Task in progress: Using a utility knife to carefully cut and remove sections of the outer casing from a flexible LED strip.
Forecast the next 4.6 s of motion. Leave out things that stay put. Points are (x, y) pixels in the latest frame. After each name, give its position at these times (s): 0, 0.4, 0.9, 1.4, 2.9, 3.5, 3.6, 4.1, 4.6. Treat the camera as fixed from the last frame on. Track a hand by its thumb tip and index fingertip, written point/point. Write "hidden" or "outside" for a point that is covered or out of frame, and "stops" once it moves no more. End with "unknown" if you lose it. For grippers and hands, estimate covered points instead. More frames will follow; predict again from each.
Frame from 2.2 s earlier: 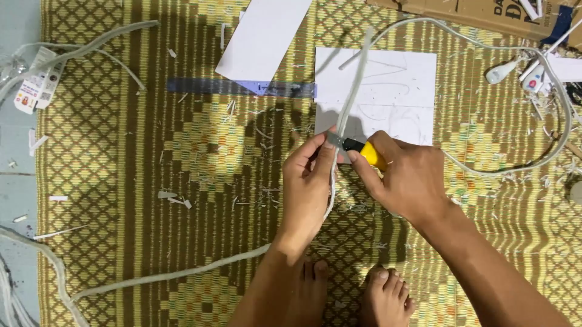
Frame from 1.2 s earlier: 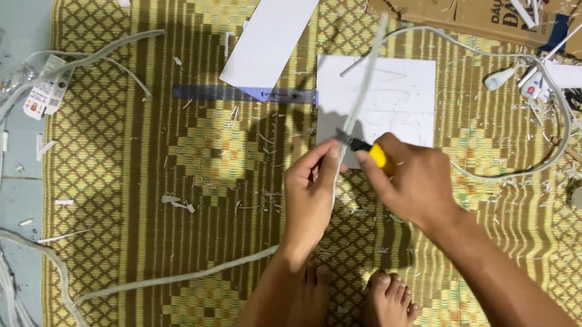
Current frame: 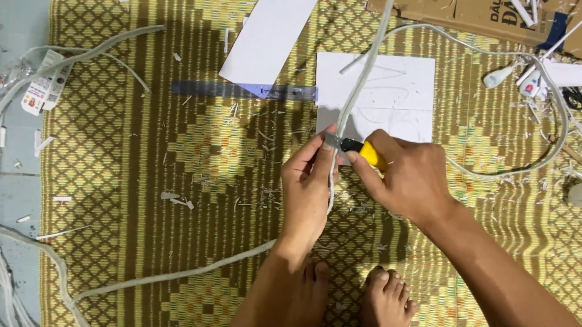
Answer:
yellow and black utility knife: (367, 151) (416, 108) (370, 157) (376, 152) (391, 139) (403, 137) (402, 138) (386, 138) (465, 96)
flexible white LED strip: (333, 173) (344, 179) (337, 179) (339, 179) (344, 169) (348, 168) (348, 170) (349, 151) (330, 172)
left hand: (333, 150)/(337, 127) (346, 168)/(353, 148) (339, 148)/(345, 123) (339, 148)/(349, 130) (343, 165)/(351, 133) (347, 155)/(360, 126) (347, 160)/(364, 131) (347, 138)/(358, 118) (325, 167)/(340, 148)
right hand: (354, 153)/(374, 153) (402, 103)/(420, 122) (359, 157)/(378, 160) (367, 157)/(383, 157) (379, 139)/(399, 144) (388, 134)/(407, 138) (387, 137)/(406, 139) (369, 135)/(392, 140) (449, 91)/(466, 106)

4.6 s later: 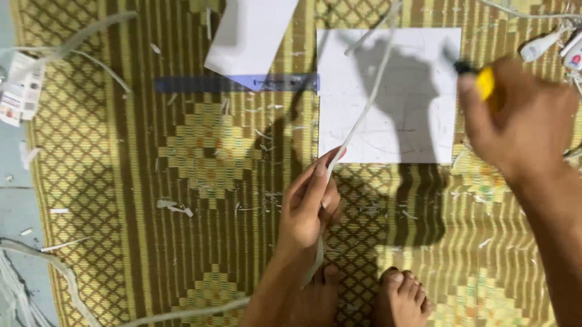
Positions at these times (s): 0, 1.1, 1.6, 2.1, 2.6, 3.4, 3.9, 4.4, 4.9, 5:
yellow and black utility knife: (483, 82) (394, 151) (404, 146) (429, 141) (384, 159) (443, 124) (436, 125) (440, 127) (440, 126) (441, 132)
flexible white LED strip: (328, 174) (347, 170) (353, 171) (321, 177) (332, 182) (367, 162) (367, 161) (365, 159) (360, 184) (356, 188)
left hand: (323, 171)/(340, 147) (344, 156)/(357, 125) (347, 163)/(361, 139) (313, 170)/(330, 146) (325, 170)/(339, 166) (368, 179)/(368, 160) (361, 170)/(364, 163) (363, 163)/(360, 167) (363, 168)/(378, 175) (357, 163)/(367, 175)
right hand: (465, 76)/(484, 93) (378, 152)/(401, 151) (388, 145)/(413, 147) (413, 143)/(423, 145) (368, 161)/(393, 163) (406, 128)/(397, 136) (408, 118)/(383, 132) (391, 139)/(385, 129) (402, 126)/(377, 129) (418, 128)/(397, 132)

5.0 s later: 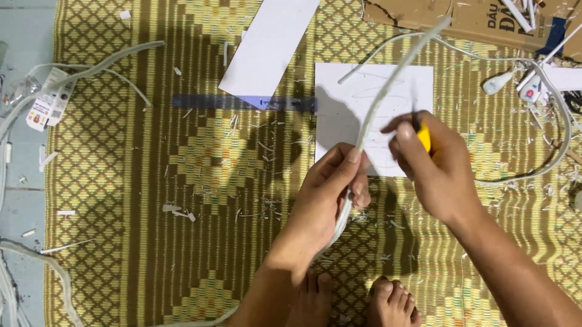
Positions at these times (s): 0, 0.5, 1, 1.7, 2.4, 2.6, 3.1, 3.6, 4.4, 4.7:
yellow and black utility knife: (422, 134) (390, 154) (458, 133) (409, 141) (431, 121) (457, 92) (398, 151) (402, 148) (395, 153) (395, 152)
flexible white LED strip: (353, 179) (349, 185) (341, 185) (344, 185) (377, 148) (381, 159) (351, 172) (346, 176) (351, 176) (352, 174)
left hand: (353, 157)/(362, 168) (350, 156)/(358, 168) (339, 173)/(347, 184) (340, 172)/(351, 188) (379, 164)/(376, 168) (378, 166)/(392, 160) (351, 150)/(359, 144) (343, 160)/(355, 148) (351, 162)/(358, 144) (346, 162)/(356, 149)
right hand: (403, 130)/(387, 136) (373, 155)/(394, 157) (443, 129)/(457, 136) (392, 139)/(401, 138) (388, 128)/(399, 153) (411, 102)/(406, 112) (382, 152)/(395, 150) (386, 149)/(412, 153) (378, 153)/(400, 155) (379, 154)/(401, 156)

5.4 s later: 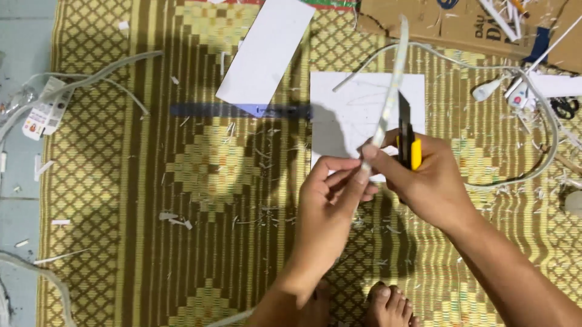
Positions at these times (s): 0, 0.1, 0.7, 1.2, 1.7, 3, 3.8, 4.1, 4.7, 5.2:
yellow and black utility knife: (408, 145) (425, 136) (467, 106) (461, 109) (420, 117) (373, 171) (363, 178) (367, 177) (362, 177) (362, 170)
flexible white LED strip: (366, 169) (373, 162) (386, 162) (359, 148) (368, 155) (342, 185) (334, 187) stops
left hand: (366, 179)/(361, 167) (368, 178)/(368, 167) (381, 188)/(386, 190) (359, 181)/(358, 181) (364, 166)/(368, 156) (342, 162)/(343, 153) (333, 159)/(335, 156) (335, 164)/(337, 157) (332, 168)/(333, 162) (334, 163)/(335, 152)
right hand: (371, 156)/(373, 166) (383, 142)/(390, 165) (429, 101)/(420, 110) (420, 94)/(412, 90) (399, 108)/(388, 94) (363, 169)/(371, 166) (351, 175)/(357, 172) (353, 175)/(363, 170) (350, 174)/(355, 173) (349, 169)/(357, 166)

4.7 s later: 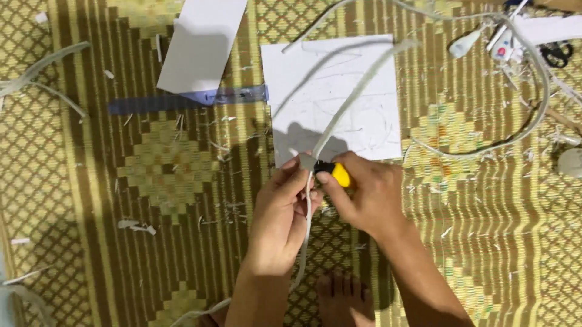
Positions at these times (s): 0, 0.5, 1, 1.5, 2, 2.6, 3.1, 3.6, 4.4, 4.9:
yellow and black utility knife: (339, 174) (338, 168) (368, 145) (376, 124) (339, 167) (342, 171) (349, 173) (366, 167) (344, 174) (428, 148)
flexible white LED strip: (308, 193) (305, 189) (306, 182) (330, 170) (306, 183) (301, 193) (309, 194) (297, 187) (309, 189) (278, 189)
left hand: (304, 171)/(305, 162) (305, 165)/(307, 149) (302, 160)/(302, 151) (329, 170)/(331, 156) (312, 157)/(312, 146) (305, 172)/(310, 155) (310, 175)/(317, 162) (293, 171)/(302, 150) (314, 177)/(315, 156) (272, 174)/(286, 163)
right hand: (326, 173)/(332, 168) (323, 170)/(332, 163) (368, 148)/(354, 167) (356, 116)/(353, 131) (326, 167)/(335, 165) (327, 173)/(341, 164) (338, 180)/(347, 168) (359, 170)/(354, 178) (328, 171)/(345, 178) (425, 148)/(414, 165)

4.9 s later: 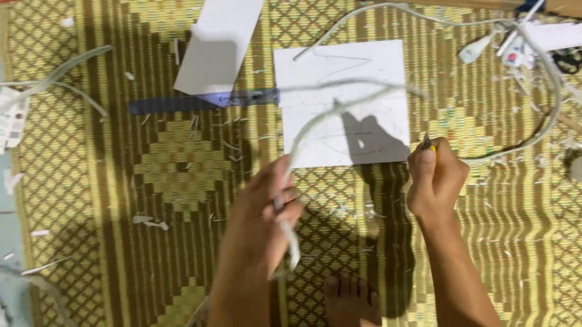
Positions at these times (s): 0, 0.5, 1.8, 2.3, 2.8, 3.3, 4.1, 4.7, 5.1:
yellow and black utility knife: (430, 149) (370, 136) (379, 130) (345, 171) (345, 169) (351, 157) (351, 161) (398, 143) (350, 163)
flexible white LED strip: (283, 186) (321, 174) (341, 161) (324, 181) (322, 182) (333, 166) (334, 168) (346, 170) (334, 167)
left hand: (277, 171)/(290, 161) (314, 170)/(328, 160) (340, 167)/(343, 169) (318, 156)/(332, 173) (317, 159)/(333, 179) (325, 149)/(339, 166) (323, 148)/(341, 170) (336, 157)/(346, 184) (325, 149)/(338, 171)
right hand: (427, 149)/(416, 166) (339, 133)/(335, 139) (357, 121)/(339, 129) (334, 168)/(329, 181) (335, 169)/(334, 171) (345, 152)/(341, 171) (347, 159)/(339, 164) (407, 130)/(380, 147) (342, 162)/(339, 174)

